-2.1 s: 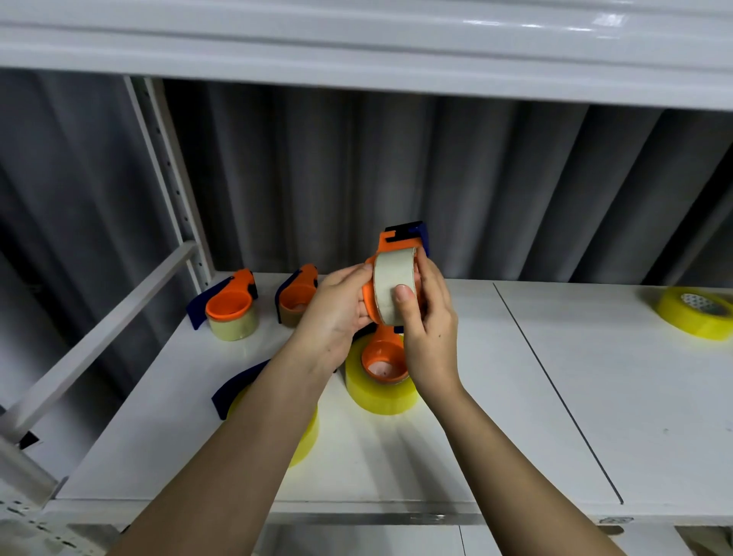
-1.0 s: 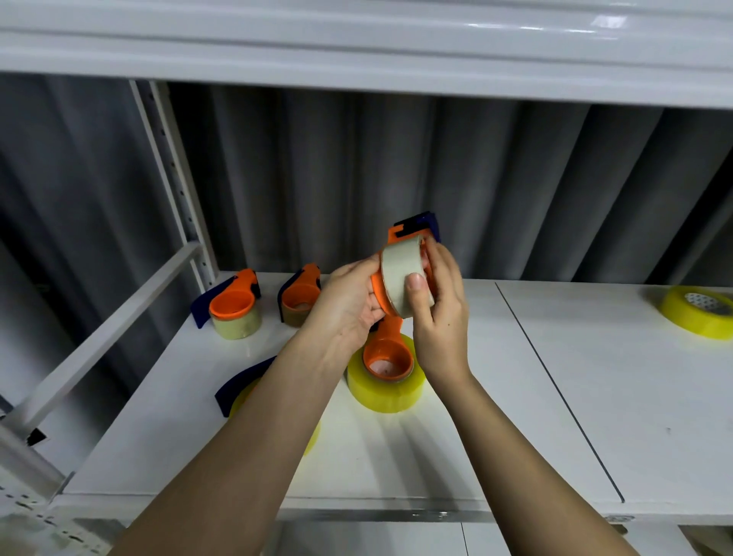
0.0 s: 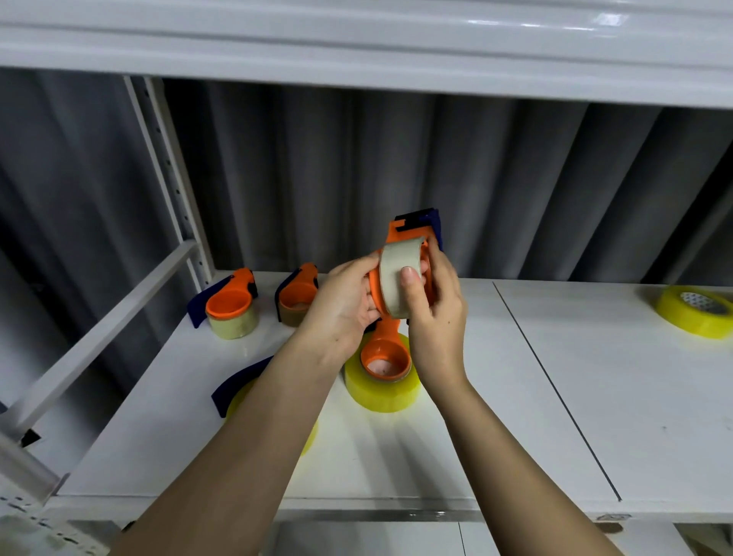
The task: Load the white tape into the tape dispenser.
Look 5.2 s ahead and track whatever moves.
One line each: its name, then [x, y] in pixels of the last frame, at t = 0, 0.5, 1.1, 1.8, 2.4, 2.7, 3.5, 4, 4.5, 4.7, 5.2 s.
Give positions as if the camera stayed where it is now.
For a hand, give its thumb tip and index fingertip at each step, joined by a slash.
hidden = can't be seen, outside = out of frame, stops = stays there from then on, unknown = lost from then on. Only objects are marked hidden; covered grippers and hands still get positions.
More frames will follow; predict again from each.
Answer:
orange and blue tape dispenser: [405, 250] [406, 256] [400, 260] [404, 250] [420, 261] [427, 266] [393, 233] [387, 249] [393, 241] [377, 265] [388, 252]
white tape roll: [403, 277] [404, 283] [393, 286] [400, 281] [402, 280] [401, 280] [389, 275] [383, 280] [389, 285] [382, 292] [392, 298]
left hand: [382, 254]/[396, 254] [390, 260]/[397, 263] [375, 265]/[384, 264] [383, 255]/[394, 256] [379, 267]/[397, 270] [378, 266]/[392, 268] [363, 246]/[379, 244] [359, 252]/[366, 252] [358, 253]/[374, 254] [350, 262]/[359, 262] [368, 266]/[377, 258]
right hand: [409, 265]/[424, 236] [415, 269]/[426, 241] [382, 282]/[419, 244] [399, 275]/[424, 244] [383, 286]/[435, 239] [379, 294]/[426, 241] [381, 264]/[387, 246] [366, 311]/[388, 237] [377, 263]/[391, 252] [363, 320]/[379, 258] [390, 266]/[397, 269]

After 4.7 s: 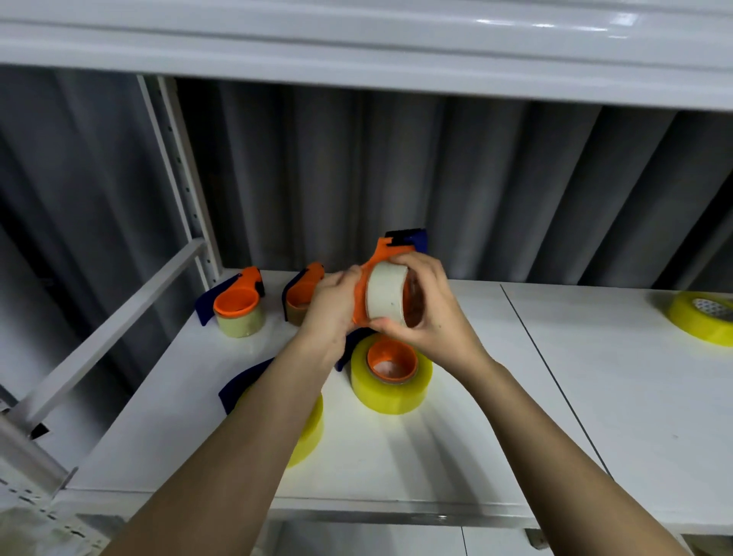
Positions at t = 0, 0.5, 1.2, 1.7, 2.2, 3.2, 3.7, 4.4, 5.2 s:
orange and blue tape dispenser: [385, 266] [397, 253] [323, 279] [209, 313] [181, 369] [172, 378] [172, 378] hidden hidden
white tape roll: [392, 293] [401, 300] [392, 286] [292, 330] [257, 342] [347, 307] [562, 329] [679, 333] outside
left hand: [359, 262]/[368, 262] [378, 267]/[386, 259] [305, 264]/[315, 265] [216, 332]/[211, 337] [186, 386]/[187, 367] [286, 303]/[279, 286] [478, 305]/[468, 284] [595, 314]/[583, 292] outside/[726, 309]
right hand: [371, 321]/[388, 259] [399, 267]/[405, 271] [374, 294]/[404, 245] [274, 322]/[304, 292] [237, 342]/[270, 302] [336, 311]/[353, 275] [534, 328]/[546, 300] [640, 332]/[650, 302] outside

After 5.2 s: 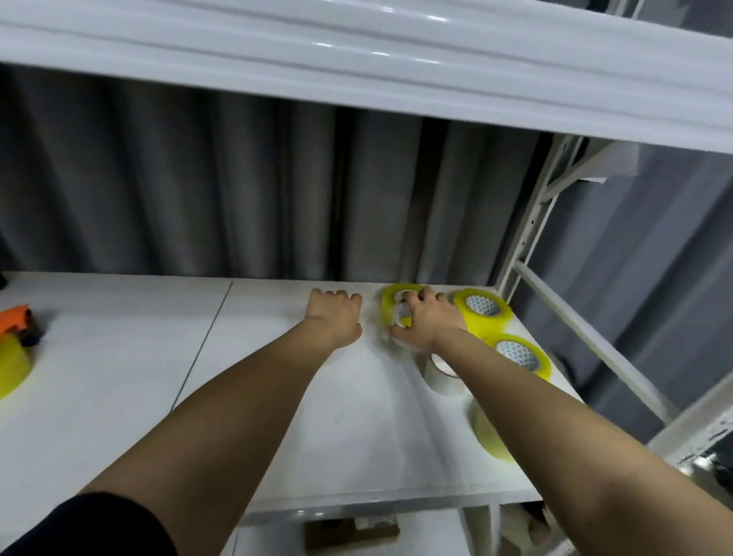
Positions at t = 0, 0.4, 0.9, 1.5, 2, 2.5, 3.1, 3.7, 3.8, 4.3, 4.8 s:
white tape roll: [405, 315] [450, 317] [495, 313] [562, 305] [578, 291] [536, 336] [527, 363] stops
yellow tape roll: [519, 358] [519, 358] [519, 358] [515, 360] [522, 336] [499, 311] [492, 313] [449, 291] [441, 294] [419, 302] [316, 305]
left hand: [355, 313]/[350, 295] [401, 322]/[393, 304] [456, 337]/[446, 319] [548, 388]/[525, 362] [543, 336]/[533, 336] [508, 297]/[519, 302] [500, 293]/[509, 299] [463, 286]/[450, 277] [453, 290]/[437, 280] [403, 291]/[388, 300] [236, 315]/[233, 297]
right hand: [388, 324]/[406, 293] [427, 322]/[443, 294] [469, 321]/[487, 296] [534, 310]/[545, 291] [552, 287]/[562, 274] [510, 339]/[518, 315] [495, 370]/[507, 340] [463, 271]/[457, 287] [453, 271]/[448, 284] [414, 276]/[410, 291] [311, 281]/[313, 288]

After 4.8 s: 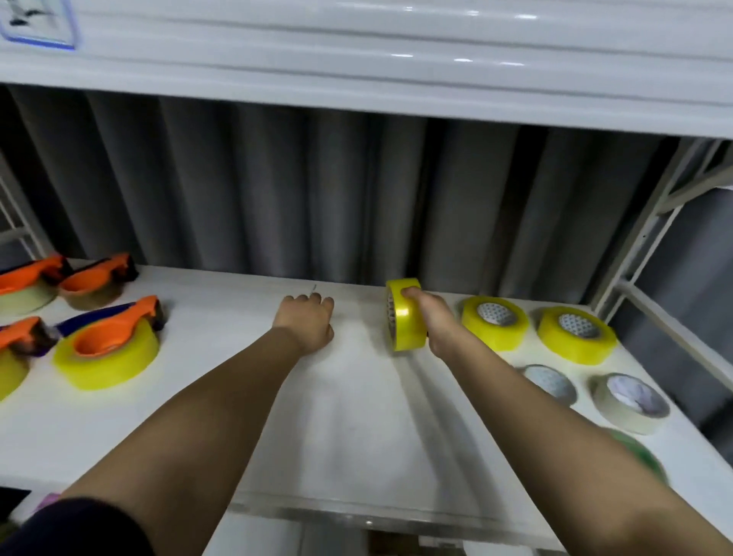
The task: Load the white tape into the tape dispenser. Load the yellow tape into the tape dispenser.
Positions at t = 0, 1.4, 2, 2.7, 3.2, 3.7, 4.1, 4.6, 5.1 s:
yellow tape roll: [404, 314] [123, 277] [16, 282] outside outside outside outside outside outside
left hand: [329, 318]/[325, 300] [94, 289]/[99, 276] [3, 290]/[12, 278] outside outside outside outside outside outside
right hand: [404, 290]/[402, 297] [138, 255]/[139, 266] [47, 260]/[35, 282] outside outside outside outside outside outside

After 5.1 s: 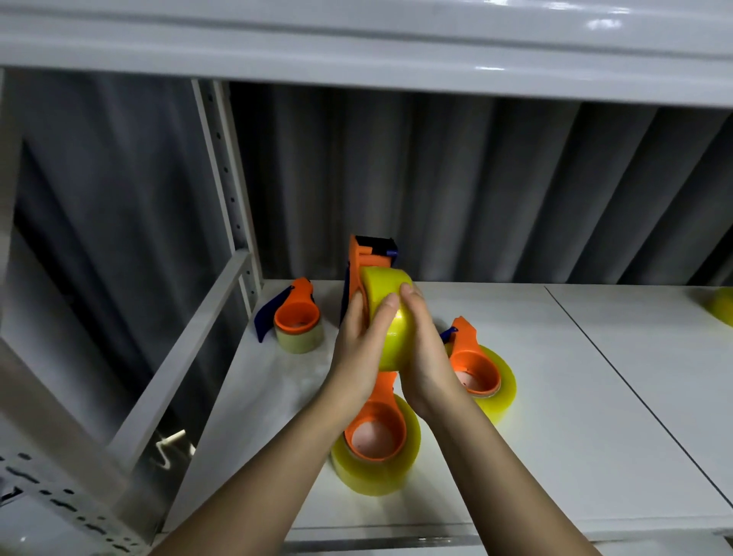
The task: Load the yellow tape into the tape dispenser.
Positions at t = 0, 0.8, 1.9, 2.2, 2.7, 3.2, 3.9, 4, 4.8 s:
orange and blue tape dispenser: [369, 275] [386, 272] [391, 279] [392, 289] [404, 310] [413, 319] [413, 323] stops
yellow tape roll: [387, 318] [368, 317] [376, 329] [378, 339] [387, 347] [386, 356] [384, 361] stops
left hand: [403, 284]/[391, 276] [358, 283]/[373, 297] [366, 302]/[377, 333] [375, 308]/[369, 340] [388, 304]/[380, 348] [397, 310]/[394, 338] [404, 315]/[390, 338] [405, 316]/[389, 339] [409, 320]/[398, 345]
right hand: [394, 292]/[378, 283] [363, 324]/[391, 269] [395, 288]/[403, 294] [410, 287]/[410, 289] [440, 259]/[447, 266] [433, 260]/[441, 262] [431, 262]/[425, 259] [429, 265]/[424, 258] [422, 278]/[422, 252]

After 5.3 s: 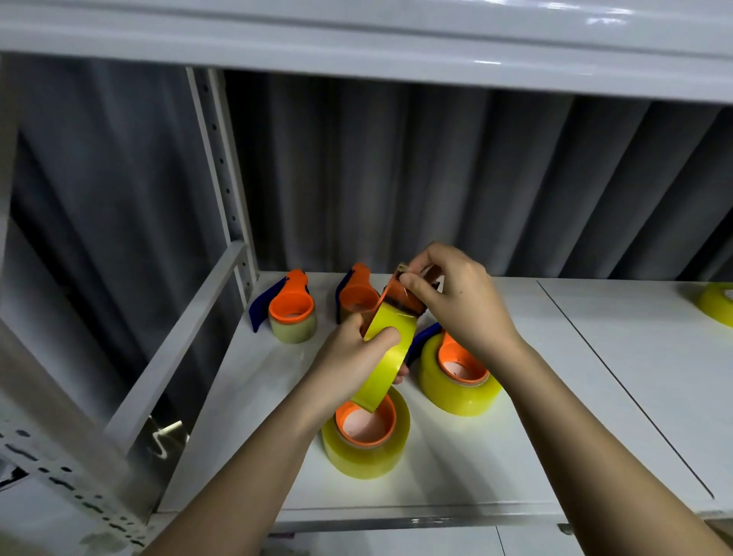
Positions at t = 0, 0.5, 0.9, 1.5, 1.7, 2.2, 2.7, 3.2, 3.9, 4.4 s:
orange and blue tape dispenser: [396, 314] [397, 318] [404, 325] [396, 317] [397, 313] [394, 307] [402, 307] [404, 315] [401, 314] [412, 312]
left hand: [395, 332]/[398, 334] [399, 315]/[390, 335] [394, 325]/[397, 334] [383, 315]/[385, 326] [383, 313]/[385, 329] [382, 309]/[381, 331] [394, 314]/[391, 335] [396, 322]/[393, 339] [388, 327]/[394, 337] [407, 326]/[413, 334]
right hand: [402, 272]/[409, 274] [397, 280]/[404, 277] [410, 262]/[418, 261] [424, 263]/[429, 263] [431, 263]/[437, 265] [442, 266]/[443, 271] [447, 259]/[445, 262] [425, 251]/[427, 254] [425, 249]/[433, 256] [440, 236]/[450, 244]

